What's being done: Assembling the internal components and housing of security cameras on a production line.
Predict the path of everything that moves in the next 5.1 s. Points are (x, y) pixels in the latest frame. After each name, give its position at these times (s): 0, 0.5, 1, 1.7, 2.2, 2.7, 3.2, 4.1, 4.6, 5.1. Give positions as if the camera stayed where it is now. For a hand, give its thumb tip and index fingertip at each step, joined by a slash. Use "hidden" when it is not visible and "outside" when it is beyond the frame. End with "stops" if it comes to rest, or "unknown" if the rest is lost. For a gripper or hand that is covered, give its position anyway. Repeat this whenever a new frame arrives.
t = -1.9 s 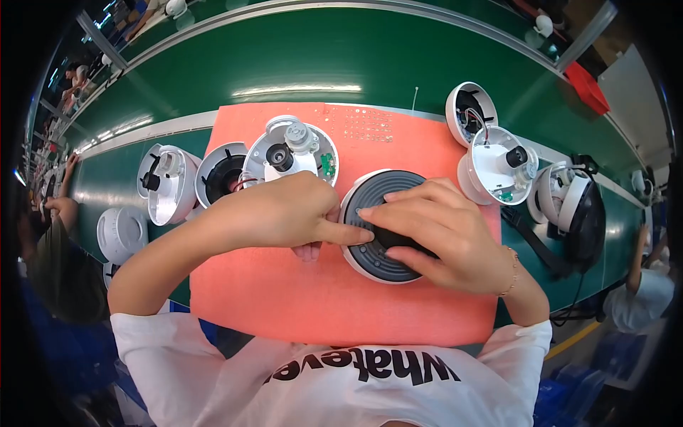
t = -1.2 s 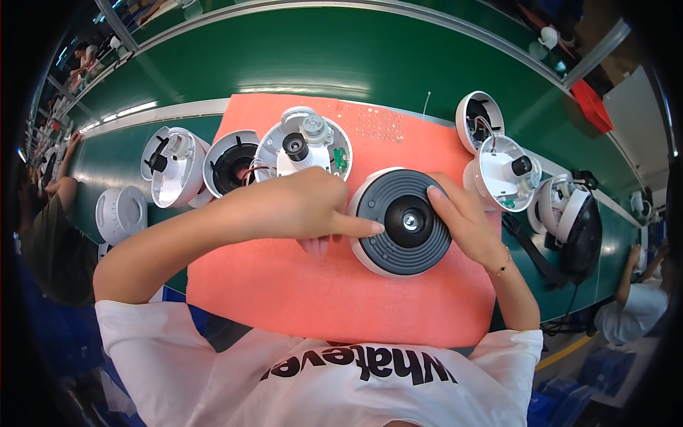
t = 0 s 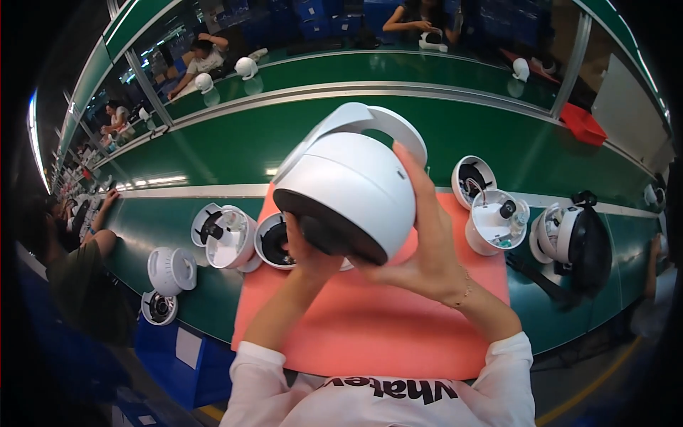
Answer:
assembled white camera with black face: (347, 190) (354, 130) (533, 156) stops
white camera front cover with black face: (274, 241) (274, 241) (274, 241) (276, 276) (283, 308) (354, 285) (341, 278) (326, 285) (329, 289) (322, 288)
white camera body with lens and motor: (340, 239) (340, 239) (340, 239) (340, 239) (340, 239) (340, 239) (344, 301) (323, 265) (323, 268) (314, 269)
left hand: (270, 211)/(309, 168) (340, 193)/(321, 172) (277, 305)/(284, 292) (248, 303)/(288, 284) (251, 330)/(287, 298) (307, 287)/(281, 255) (323, 313)/(308, 273) (325, 326)/(293, 312) (327, 322)/(295, 322) (325, 316)/(301, 319)
right hand: (362, 264)/(398, 147) (384, 122)/(373, 129) (324, 171)/(334, 143) (288, 313)/(270, 293) (299, 353)/(283, 341) (404, 290)/(373, 256) (380, 276)/(373, 241) (359, 266)/(382, 266) (360, 263)/(385, 271) (346, 263)/(363, 251)

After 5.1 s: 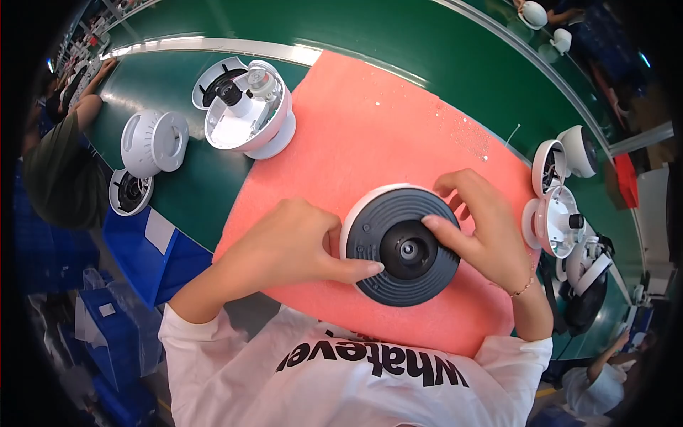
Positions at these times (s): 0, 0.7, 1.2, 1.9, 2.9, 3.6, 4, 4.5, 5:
white camera front cover with black face: (403, 247) (409, 310) (402, 281) (490, 234) (461, 47) (542, 76) stops
white camera body with lens and motor: (384, 203) (389, 210) (386, 204) (473, 154) (446, 72) (525, 93) stops
white camera front cover with black face: (550, 168) (550, 168) (550, 168) (550, 168) (550, 168) (383, 190) (361, 225) (382, 247) (428, 318)
white camera body with lens and motor: (555, 221) (555, 221) (555, 221) (555, 221) (555, 221) (498, 222) (491, 240) stops
left hand: (373, 270)/(328, 256) (375, 267)/(322, 260) (376, 263)/(314, 253) (411, 239)/(407, 116) (439, 33)/(423, 42) (368, 165)/(416, 185) (338, 179)/(377, 190) (329, 208)/(381, 209) (416, 330)/(430, 279)
right hand: (434, 211)/(447, 197) (417, 297)/(380, 276) (435, 220)/(444, 161) (436, 209)/(489, 112) (536, 237)/(519, 221) (516, 254)/(506, 220) (512, 255)/(537, 216) (343, 314)/(336, 255) (432, 359)/(476, 301)

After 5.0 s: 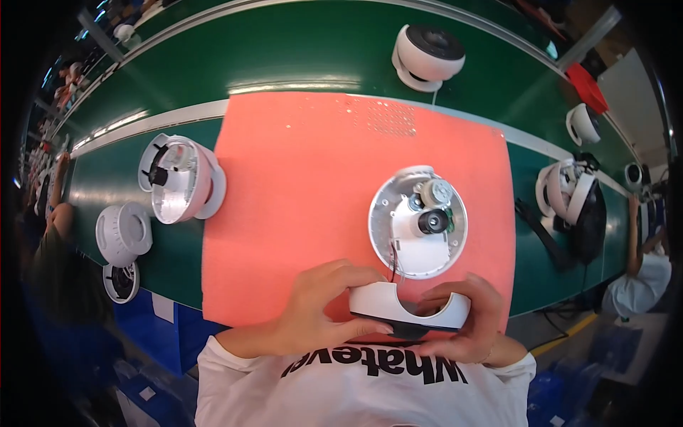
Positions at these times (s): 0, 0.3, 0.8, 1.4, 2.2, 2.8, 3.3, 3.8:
white camera front cover with black face: (409, 311) (410, 313) (411, 284) (411, 237) (410, 235) (390, 318) (380, 333) (388, 330)
left hand: (385, 330)/(378, 279) (380, 328)/(380, 284) (380, 316)/(371, 274) (380, 269)/(373, 234) (375, 266)/(370, 222) (355, 289)/(361, 282) (332, 300)/(369, 280) (344, 305)/(365, 284)
right hand: (414, 352)/(436, 285) (424, 332)/(442, 283) (450, 279)/(458, 210) (421, 313)/(474, 211) (408, 302)/(478, 223) (406, 327)/(422, 321) (420, 338)/(424, 340) (403, 348)/(406, 348)

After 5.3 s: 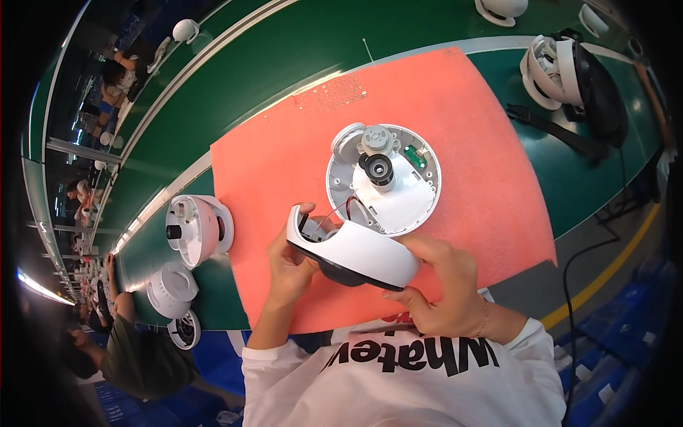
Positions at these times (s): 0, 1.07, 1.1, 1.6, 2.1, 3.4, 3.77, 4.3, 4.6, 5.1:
white camera front cover with black face: (352, 254) (352, 265) (355, 264) (353, 254) (354, 246) (366, 239) (366, 254) (369, 252) (373, 240) (374, 243)
left hand: (328, 260)/(311, 202) (331, 257)/(306, 222) (330, 257)/(308, 224) (330, 264)/(301, 218) (321, 271)/(296, 219) (338, 277)/(306, 228) (333, 281)/(305, 229) (340, 279)/(310, 230) (348, 288)/(322, 240) (359, 289)/(329, 250)
right hand: (392, 291)/(397, 242) (385, 289)/(399, 248) (384, 290)/(400, 248) (400, 273)/(398, 222) (392, 284)/(405, 210) (421, 248)/(412, 209) (415, 277)/(415, 232) (417, 267)/(417, 237) (428, 247)/(417, 230) (410, 274)/(419, 217)

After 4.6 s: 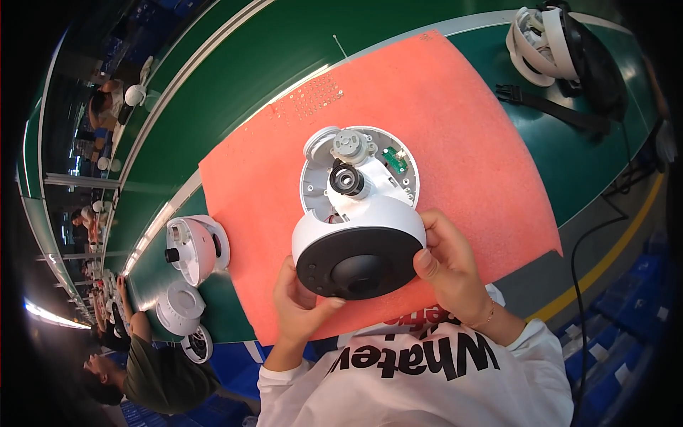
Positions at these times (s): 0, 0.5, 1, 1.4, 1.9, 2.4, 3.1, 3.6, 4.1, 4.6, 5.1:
white camera front cover with black face: (360, 250) (362, 251) (370, 250) (382, 256) (404, 272) (393, 282) (395, 278) (398, 268) (378, 275) (382, 284) (378, 282)
left hand: (339, 299)/(311, 251) (352, 298)/(319, 261) (356, 296)/(324, 263) (362, 297)/(315, 234) (376, 305)/(343, 254) (367, 299)/(358, 268) (367, 300)/(361, 269) (376, 296)/(361, 259) (369, 299)/(346, 263) (358, 297)/(340, 267) (365, 304)/(335, 269)
right hand: (414, 255)/(404, 235) (401, 282)/(407, 220) (393, 293)/(417, 213) (436, 283)/(432, 214) (444, 266)/(438, 220) (385, 323)/(395, 267) (390, 299)/(391, 253) (383, 298)/(407, 245) (396, 309)/(401, 216) (395, 301)/(400, 245) (396, 300)/(389, 226)

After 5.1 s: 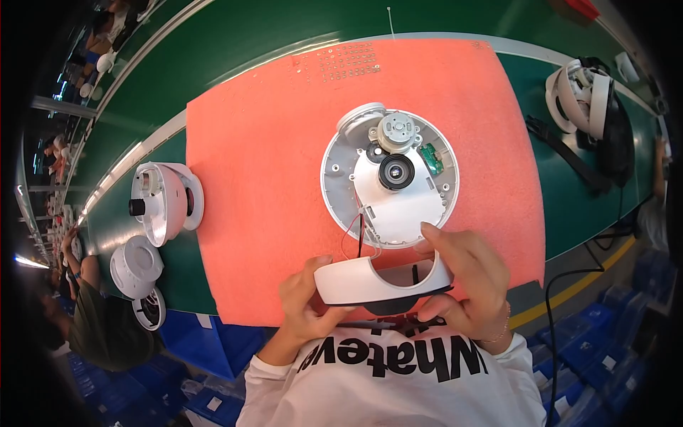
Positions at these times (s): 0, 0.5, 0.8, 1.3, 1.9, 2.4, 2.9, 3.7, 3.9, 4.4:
white camera front cover with black face: (384, 283) (383, 295) (384, 298) (387, 300) (401, 280) (428, 261) (389, 269) (396, 285) (399, 280) (398, 280)
left hand: (353, 299)/(330, 256) (341, 299)/(324, 267) (345, 298)/(324, 262) (347, 296)/(331, 258) (363, 302)/(347, 258) (380, 304)/(364, 257) (359, 281)/(340, 238) (355, 280)/(345, 245) (360, 284)/(348, 250) (355, 283)/(347, 251)
right hand: (411, 310)/(424, 230) (415, 312)/(426, 255) (414, 322)/(425, 266) (407, 322)/(430, 268) (431, 303)/(447, 238) (453, 294)/(468, 235) (411, 303)/(441, 248) (414, 320)/(441, 270) (406, 311)/(442, 259) (416, 313)/(442, 255)

